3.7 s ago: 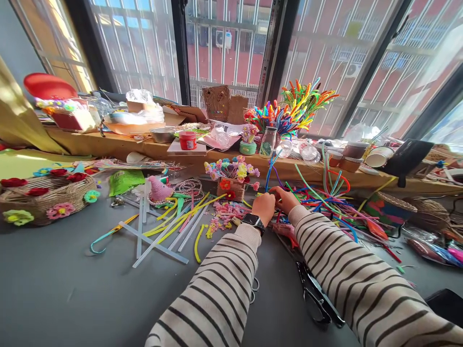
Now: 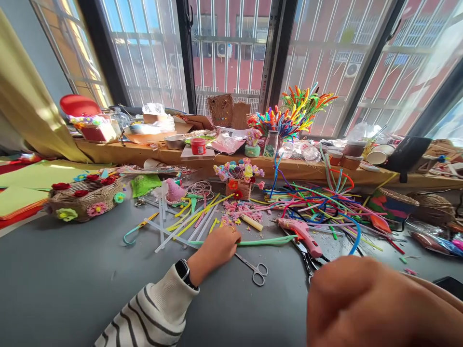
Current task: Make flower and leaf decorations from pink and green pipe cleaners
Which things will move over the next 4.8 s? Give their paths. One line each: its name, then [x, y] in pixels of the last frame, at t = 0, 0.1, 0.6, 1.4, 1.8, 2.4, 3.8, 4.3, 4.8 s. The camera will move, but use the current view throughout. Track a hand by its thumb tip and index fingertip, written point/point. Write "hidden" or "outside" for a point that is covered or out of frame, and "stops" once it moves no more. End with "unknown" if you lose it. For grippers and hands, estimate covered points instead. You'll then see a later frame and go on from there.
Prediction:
light green pipe cleaner: [264, 241] [263, 239] [283, 229] [245, 239] [242, 246] [242, 246] [230, 242] [232, 246] [229, 239]
light green pipe cleaner: [264, 244] [263, 244] [251, 246] stops
left hand: [235, 244]/[239, 245] [234, 243]/[238, 243] [245, 243]/[251, 242] [233, 232]/[228, 225] [234, 232]/[233, 229] [233, 229]/[230, 229] [226, 219]/[223, 240] [226, 219]/[220, 238] [220, 216]/[215, 234]
right hand: [314, 320]/[285, 326] [286, 285]/[271, 291] [272, 231]/[266, 231] [258, 244]/[254, 247] [252, 250]/[247, 252] [254, 250]/[247, 251] [240, 257]/[237, 267] [236, 261]/[233, 261] [239, 263]/[243, 239]

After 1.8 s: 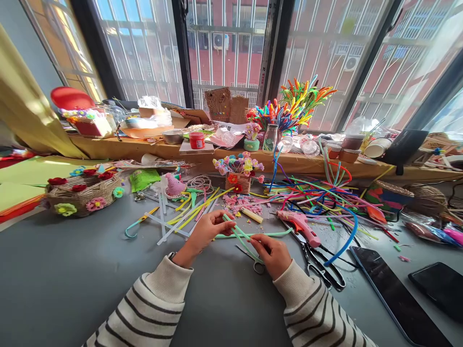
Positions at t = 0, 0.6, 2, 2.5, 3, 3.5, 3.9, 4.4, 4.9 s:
light green pipe cleaner: [243, 237] [243, 237] [231, 233] [233, 236] [230, 231] [231, 234] [230, 233] [198, 212] [197, 225]
left hand: [235, 224]/[233, 221] [234, 221]/[231, 221] [227, 210]/[225, 231] [227, 211]/[221, 229] [221, 208]/[216, 226] [220, 207]/[215, 224] [220, 207]/[216, 224] [197, 197]/[200, 215] [225, 236]/[228, 236]
right hand: [253, 240]/[248, 243] [254, 241]/[248, 242] [241, 247]/[238, 257] [238, 251]/[234, 252] [241, 253]/[244, 230] [242, 249]/[241, 244] [244, 247]/[247, 250] [245, 247]/[248, 256] [243, 250]/[245, 258]

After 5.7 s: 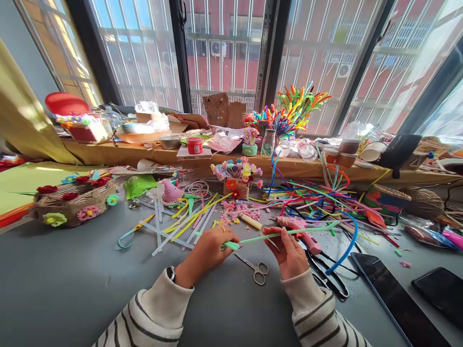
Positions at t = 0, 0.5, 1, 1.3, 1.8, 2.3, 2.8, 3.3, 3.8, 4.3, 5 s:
light green pipe cleaner: [228, 246] [221, 237] [218, 236] [219, 239] [217, 234] [217, 235] [216, 235] [213, 236] [206, 233] [203, 232] [201, 233]
light green pipe cleaner: [279, 234] [264, 256] [249, 238] [249, 240] [246, 239] [245, 238] [244, 237] [254, 247] [250, 241] [249, 240] [249, 233]
left hand: [234, 245]/[239, 246] [232, 236]/[235, 237] [230, 233]/[233, 220] [231, 234]/[235, 228] [228, 230]/[232, 234] [228, 229]/[229, 236] [228, 230]/[230, 227] [242, 248]/[250, 244] [233, 241]/[238, 245] [230, 239]/[234, 242] [225, 239]/[233, 241]
right hand: [283, 230]/[273, 230] [275, 233]/[267, 226] [265, 243]/[258, 239] [264, 244]/[257, 242] [257, 248]/[263, 260] [260, 246]/[255, 252] [260, 247]/[257, 251] [258, 247]/[256, 247] [259, 244]/[258, 239] [259, 244]/[263, 249] [306, 238]/[312, 242]

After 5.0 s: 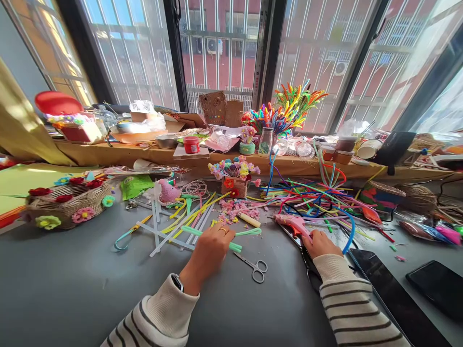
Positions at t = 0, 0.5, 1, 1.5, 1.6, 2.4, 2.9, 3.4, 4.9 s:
pink hot glue gun: [296, 224] [299, 213] [300, 208] [299, 213] [299, 214] [297, 216] [298, 219] [298, 221] [296, 214]
right hand: [304, 235]/[310, 239] [309, 226]/[314, 225] [309, 224]/[314, 222] [309, 227]/[316, 225] [310, 227]/[316, 225] [307, 229]/[315, 228] [308, 229]/[315, 230] [308, 232]/[315, 232] [308, 227]/[316, 225]

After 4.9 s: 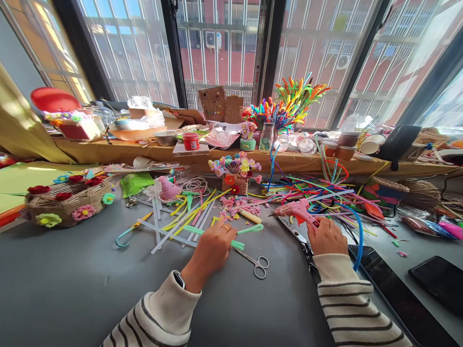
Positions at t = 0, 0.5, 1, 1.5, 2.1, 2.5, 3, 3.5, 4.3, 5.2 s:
light green pipe cleaner: [200, 232] [200, 232] [201, 232] [201, 232] [201, 232] [201, 232] [201, 232] [201, 233] [200, 232] [213, 228]
light green pipe cleaner: [250, 228] [250, 229] [250, 228] [251, 228] [250, 229] [250, 228] [250, 229] [250, 229] [249, 230] [232, 209]
pink hot glue gun: [297, 210] [301, 206] [298, 215] [301, 210] [298, 208] [293, 212] [294, 220] stops
large black-handled scissors: [308, 254] [308, 254] [308, 254] [308, 254] [308, 254] [308, 254] [310, 255] [309, 255] [321, 247] [271, 244]
left hand: [229, 237]/[235, 238] [229, 238]/[235, 238] [229, 238]/[234, 239] [230, 238]/[235, 238] [229, 237]/[235, 238] [229, 238]/[234, 239] [228, 238]/[234, 239] [230, 239]/[235, 237] [229, 239]/[235, 238] [222, 224]/[220, 225]
right hand: [309, 223]/[317, 221] [314, 221]/[321, 219] [311, 226]/[317, 223] [313, 223]/[319, 221] [308, 219]/[314, 216] [302, 221]/[308, 220] [318, 254]/[322, 253] [317, 268]/[316, 261] [327, 252]/[345, 264] [307, 269]/[283, 290]

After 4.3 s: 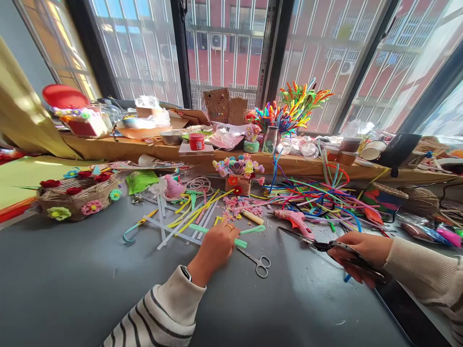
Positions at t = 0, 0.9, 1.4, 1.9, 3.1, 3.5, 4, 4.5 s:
light green pipe cleaner: [205, 230] [217, 227] [217, 227] [222, 230] [230, 236] [230, 240] [218, 230] [237, 205]
light green pipe cleaner: [252, 229] [236, 209] [234, 209] [246, 214] [252, 223] [252, 232] [249, 240] [249, 240]
large black-handled scissors: [323, 247] [276, 243] [270, 249] [273, 244] [274, 247] [292, 244] [283, 249] [280, 249]
left hand: [232, 237]/[238, 238] [226, 222]/[225, 224] [225, 223]/[224, 225] [239, 228]/[239, 233] [238, 234]/[243, 234] [234, 237]/[239, 234] [228, 229]/[233, 222] [227, 229]/[244, 214]
right hand: [328, 253]/[346, 265] [309, 268]/[286, 288] [306, 268]/[285, 298] [308, 265]/[284, 292] [288, 275]/[273, 285] [286, 264]/[282, 270] [281, 268]/[276, 271] [278, 269]/[271, 272]

